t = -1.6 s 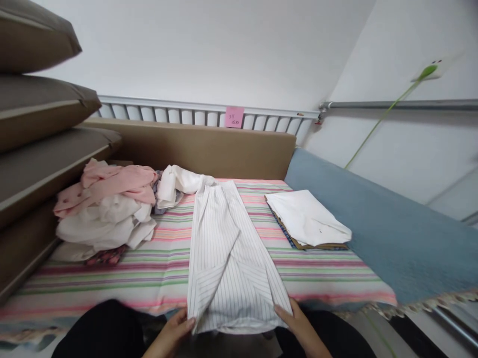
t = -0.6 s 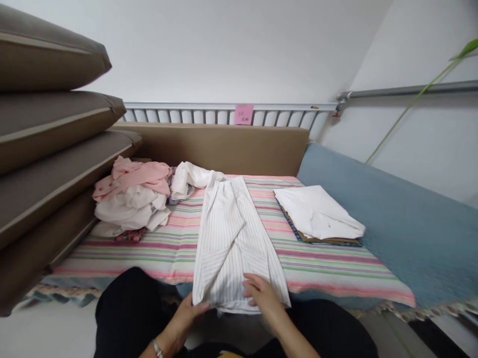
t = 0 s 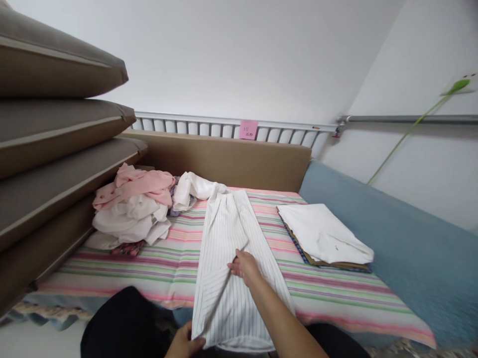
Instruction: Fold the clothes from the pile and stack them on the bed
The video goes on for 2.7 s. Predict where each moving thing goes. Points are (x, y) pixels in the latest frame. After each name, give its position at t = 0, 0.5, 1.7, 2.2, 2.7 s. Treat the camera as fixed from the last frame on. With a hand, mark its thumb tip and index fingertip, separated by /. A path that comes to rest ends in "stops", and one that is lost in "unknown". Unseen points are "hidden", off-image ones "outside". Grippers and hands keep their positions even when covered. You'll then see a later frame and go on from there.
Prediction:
left hand: (205, 340)/(206, 327) (207, 341)/(209, 331) (209, 329)/(210, 331) (209, 330)/(210, 338) (214, 330)/(218, 327)
right hand: (236, 248)/(235, 251) (239, 237)/(238, 242) (231, 260)/(231, 248) (281, 269)/(279, 265) (290, 310)/(286, 312)

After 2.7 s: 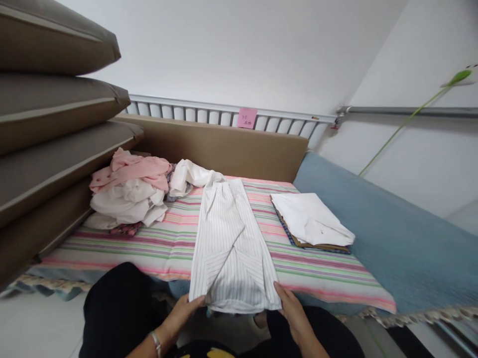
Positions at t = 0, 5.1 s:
white pinstriped shirt: (231, 247) (224, 218)
left hand: (205, 296)/(209, 295) (231, 184)/(228, 181)

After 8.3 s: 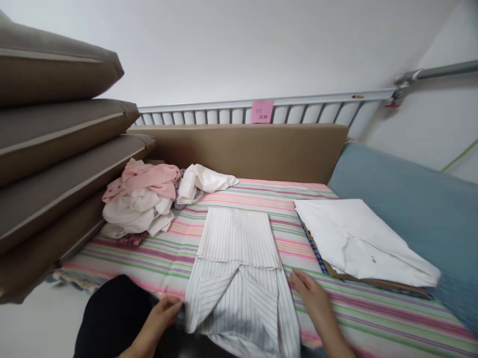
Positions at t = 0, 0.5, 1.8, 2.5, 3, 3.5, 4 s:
white pinstriped shirt: (239, 275) (238, 283) (222, 283) (234, 264) (236, 265) (236, 266) (233, 252)
left hand: (183, 298)/(182, 302) (196, 339)/(208, 335) (167, 285)/(175, 278) (217, 265)/(220, 247) (218, 268)/(221, 249) (190, 244)/(191, 242) unknown
right hand: (293, 275)/(291, 271) (288, 335)/(288, 333) (292, 340)/(276, 323) (248, 262)/(251, 249) (246, 265)/(249, 250) (280, 259)/(284, 258) (264, 251)/(262, 248)

